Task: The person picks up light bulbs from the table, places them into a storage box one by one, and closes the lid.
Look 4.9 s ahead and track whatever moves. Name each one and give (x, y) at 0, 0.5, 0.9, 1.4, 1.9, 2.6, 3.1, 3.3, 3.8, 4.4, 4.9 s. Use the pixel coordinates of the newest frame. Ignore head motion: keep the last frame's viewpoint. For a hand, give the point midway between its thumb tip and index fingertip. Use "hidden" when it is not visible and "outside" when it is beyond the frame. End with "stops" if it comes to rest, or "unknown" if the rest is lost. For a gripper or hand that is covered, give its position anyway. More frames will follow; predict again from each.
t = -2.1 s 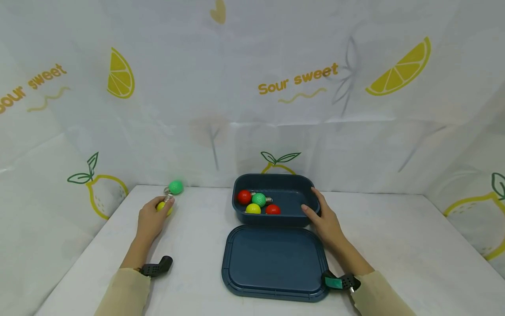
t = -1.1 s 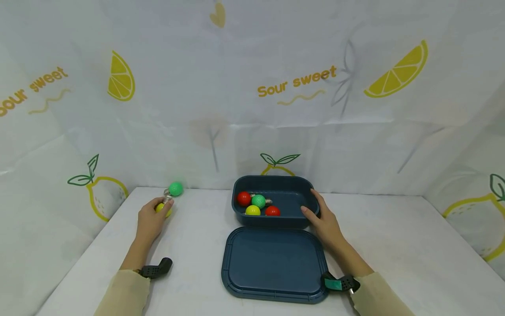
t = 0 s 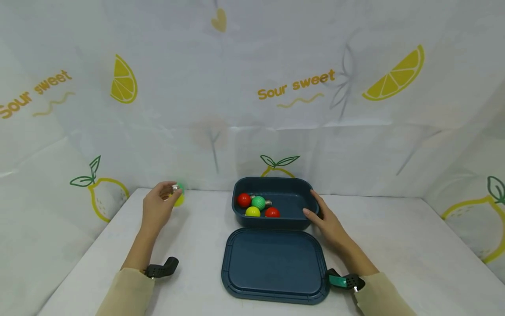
yellow light bulb: (178, 198) (204, 195) (239, 189) (272, 192) (282, 200) (280, 201) (280, 202) (281, 203) (281, 204) (280, 205) (288, 203)
left hand: (183, 188) (206, 184) (240, 178) (276, 182) (287, 190) stops

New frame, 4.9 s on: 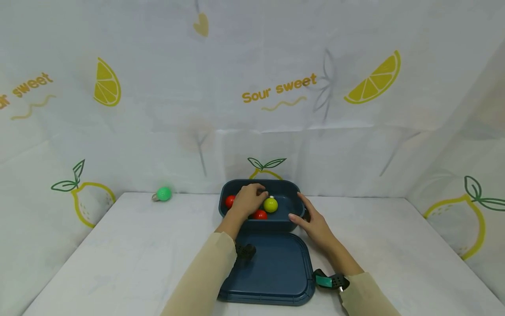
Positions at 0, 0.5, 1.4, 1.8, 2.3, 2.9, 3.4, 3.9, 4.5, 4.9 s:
green light bulb: (163, 194) (163, 194) (163, 194) (163, 194) (163, 193) (167, 195) (170, 196) (172, 198) stops
left hand: (273, 192) (268, 188) (204, 175) (182, 180) (174, 190) (174, 195) (177, 196) (179, 197) stops

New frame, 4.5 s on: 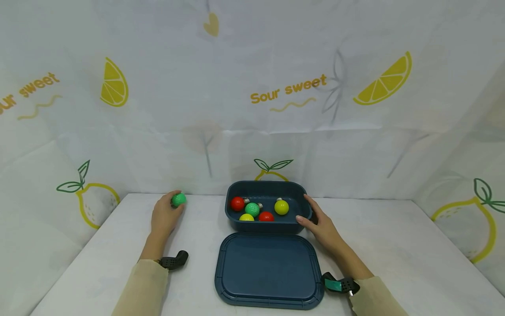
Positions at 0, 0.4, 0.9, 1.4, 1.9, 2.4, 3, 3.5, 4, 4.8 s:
green light bulb: (179, 200) (179, 200) (180, 200) (181, 201) (182, 201) (182, 201) (190, 191) (204, 182) (220, 182) (250, 176)
left hand: (185, 199) (186, 199) (187, 199) (188, 199) (190, 200) (190, 199) (198, 189) (213, 180) (230, 179) (260, 174)

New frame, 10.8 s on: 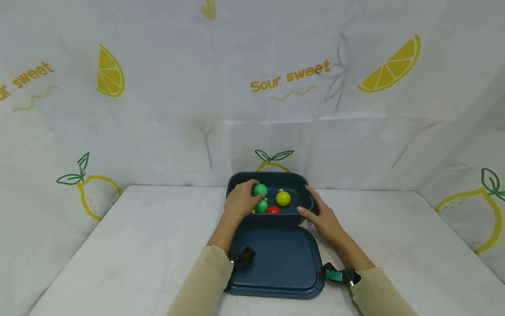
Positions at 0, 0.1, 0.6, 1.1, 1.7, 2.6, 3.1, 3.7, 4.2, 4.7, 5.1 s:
left hand: (268, 190) (268, 190) (268, 190) (268, 189) (266, 183) (267, 175) (256, 183) (232, 205) (227, 247) (234, 261) (235, 259)

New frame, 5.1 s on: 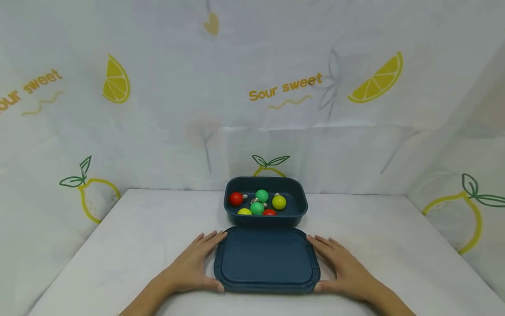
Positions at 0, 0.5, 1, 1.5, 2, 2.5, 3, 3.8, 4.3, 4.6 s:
dark blue box lid: (267, 259) (272, 244) (276, 236) (284, 205) (277, 178) (275, 166) (273, 162) (266, 175) (266, 186) (266, 191)
left hand: (232, 259) (233, 238) (223, 227) (220, 199) (207, 168) (209, 161) (226, 161) (237, 165) (244, 176) (246, 182)
right hand: (315, 262) (323, 242) (331, 230) (341, 198) (346, 169) (349, 166) (331, 162) (308, 172) (303, 180) (302, 186)

